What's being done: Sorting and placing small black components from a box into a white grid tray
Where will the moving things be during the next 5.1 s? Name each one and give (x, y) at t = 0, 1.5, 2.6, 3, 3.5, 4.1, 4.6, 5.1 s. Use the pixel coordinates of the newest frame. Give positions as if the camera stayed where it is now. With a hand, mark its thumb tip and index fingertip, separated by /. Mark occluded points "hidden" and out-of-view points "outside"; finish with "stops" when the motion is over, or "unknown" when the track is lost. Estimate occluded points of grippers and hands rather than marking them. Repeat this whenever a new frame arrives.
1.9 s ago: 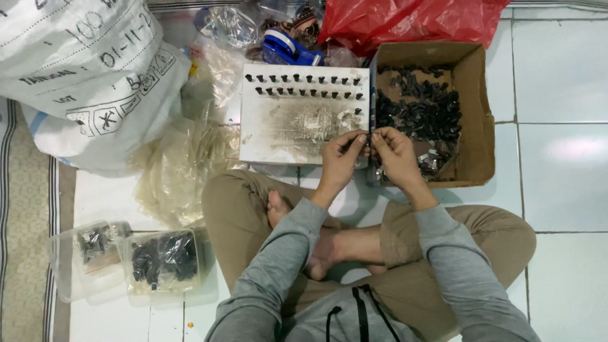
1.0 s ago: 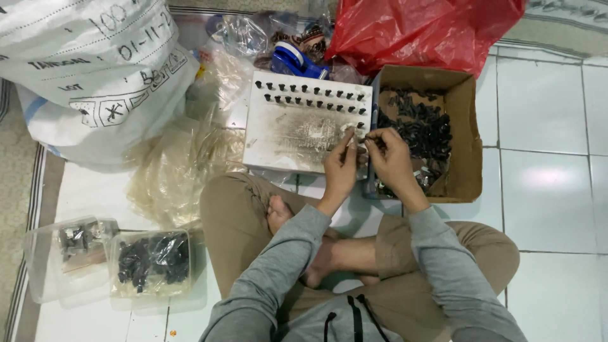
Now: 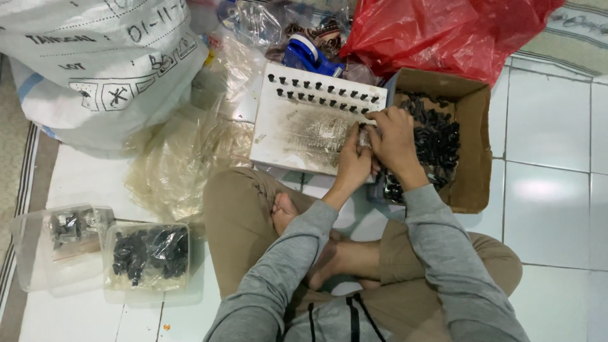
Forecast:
small black plastic component: hidden hidden hidden hidden (403, 159) (373, 162) (378, 166) (378, 169)
left hand: (365, 151)/(357, 126) (406, 177)/(408, 171) (407, 168)/(404, 168) (405, 165)/(403, 164) (410, 163)/(412, 156) (373, 166)/(378, 159) (377, 167)/(380, 163) (381, 167)/(385, 164)
right hand: (368, 129)/(368, 119) (420, 181)/(419, 177) (413, 170)/(414, 172) (429, 171)/(423, 174) (432, 161)/(428, 157) (394, 167)/(392, 163) (390, 168)/(388, 166) (387, 171)/(384, 171)

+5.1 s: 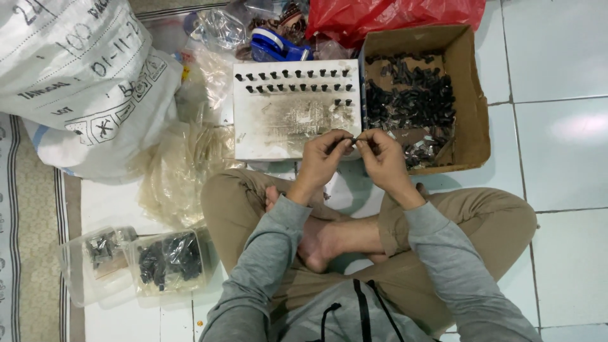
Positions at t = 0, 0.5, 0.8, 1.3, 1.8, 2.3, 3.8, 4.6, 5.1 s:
small black plastic component: (353, 141) (356, 133) (343, 120) (328, 98) stops
left hand: (348, 138)/(352, 134) (351, 135)/(354, 129) (334, 130)/(331, 114) (330, 123)/(315, 98) (329, 124)/(319, 102) (358, 146)/(355, 140) (397, 130)/(397, 125) (390, 131)/(389, 133) (400, 127)/(403, 122)
right hand: (359, 141)/(356, 141) (362, 136)/(360, 129) (348, 119)/(347, 116) (330, 101)/(330, 96) (332, 102)/(330, 95) (426, 144)/(432, 139) (398, 131)/(398, 129) (412, 131)/(411, 136) (416, 117)/(411, 116)

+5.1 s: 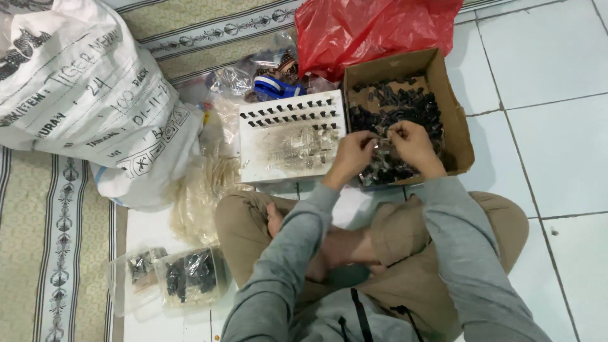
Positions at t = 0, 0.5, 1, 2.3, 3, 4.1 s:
small black plastic component: (374, 142) (334, 156) (339, 156) (339, 155) (303, 128) (306, 128)
left hand: (376, 141)/(379, 137) (330, 157)/(334, 153) (332, 156)/(334, 152) (336, 156)/(337, 152) (303, 148)/(293, 132) (343, 166)/(336, 178)
right hand: (393, 132)/(389, 131) (349, 152)/(346, 151) (344, 155)/(343, 152) (343, 155)/(342, 152) (305, 130)/(304, 125) (396, 149)/(407, 143)

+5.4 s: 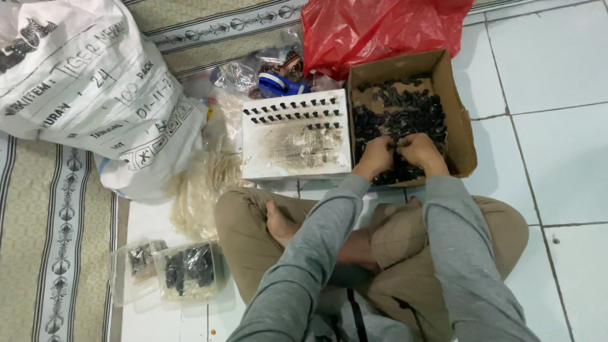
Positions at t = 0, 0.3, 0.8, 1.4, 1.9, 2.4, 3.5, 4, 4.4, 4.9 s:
small black plastic component: hidden hidden hidden hidden (345, 157) (343, 155) (349, 160) (347, 154) (317, 131) (308, 125)
left hand: (392, 149)/(395, 145) (390, 151)/(396, 148) (393, 155)/(392, 157) (387, 151)/(388, 155) (341, 161)/(341, 154) (334, 158)/(335, 152) (339, 161)/(341, 156) (339, 157)/(341, 150) (304, 151)/(291, 134) (309, 148)/(300, 131)
right hand: (397, 147)/(400, 145) (398, 150)/(402, 149) (405, 152)/(405, 156) (410, 150)/(408, 152) (376, 149)/(372, 148) (349, 153)/(346, 152) (347, 162)/(347, 163) (343, 158)/(347, 152) (314, 133)/(311, 127) (306, 129)/(305, 124)

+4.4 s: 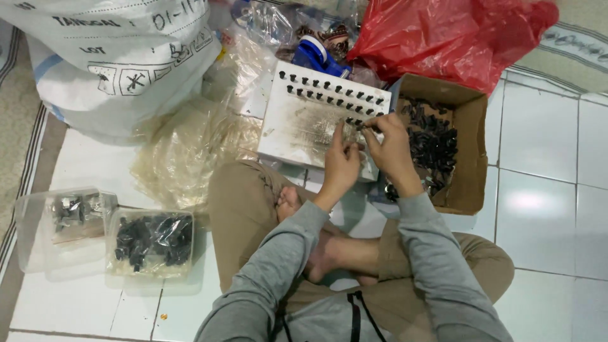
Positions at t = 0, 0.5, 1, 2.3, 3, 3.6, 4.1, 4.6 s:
small black plastic component: (362, 126) (342, 113) stops
left hand: (356, 147)/(343, 122) (343, 141)/(334, 118) (345, 137)/(333, 117) (397, 180)/(396, 183) (406, 179)/(403, 177) (413, 167)/(411, 168) (404, 165)/(405, 163) (395, 157)/(396, 151)
right hand: (366, 129)/(366, 122) (343, 119)/(345, 113) (348, 117)/(351, 108) (418, 189)/(417, 188) (415, 180)/(410, 179) (420, 168)/(415, 166) (409, 163)/(407, 164) (432, 164)/(429, 164)

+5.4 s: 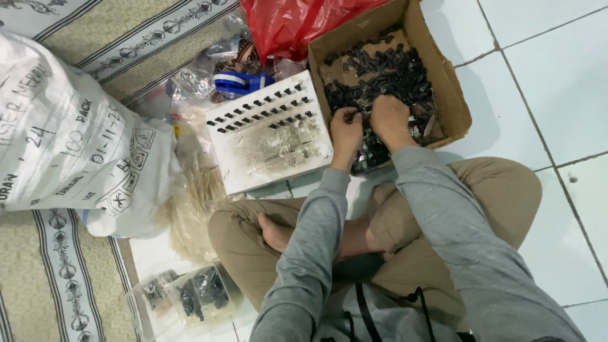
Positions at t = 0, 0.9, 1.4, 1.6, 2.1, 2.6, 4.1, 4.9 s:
small black plastic component: (357, 113) (358, 114) (364, 108) (367, 108) (305, 165) (315, 159) (314, 159) (255, 139)
left hand: (359, 114)/(355, 109) (360, 112)/(357, 109) (365, 109)/(366, 108) (367, 106)/(368, 105) (303, 170)/(305, 164) (314, 163)/(313, 157) (310, 162)/(310, 156) (265, 164)/(252, 143)
right hand: (382, 111)/(380, 118) (383, 110)/(382, 115) (379, 98)/(379, 99) (382, 96)/(378, 96) (318, 162)/(316, 160) (318, 157)/(317, 157) (318, 161)/(318, 156) (260, 138)/(257, 135)

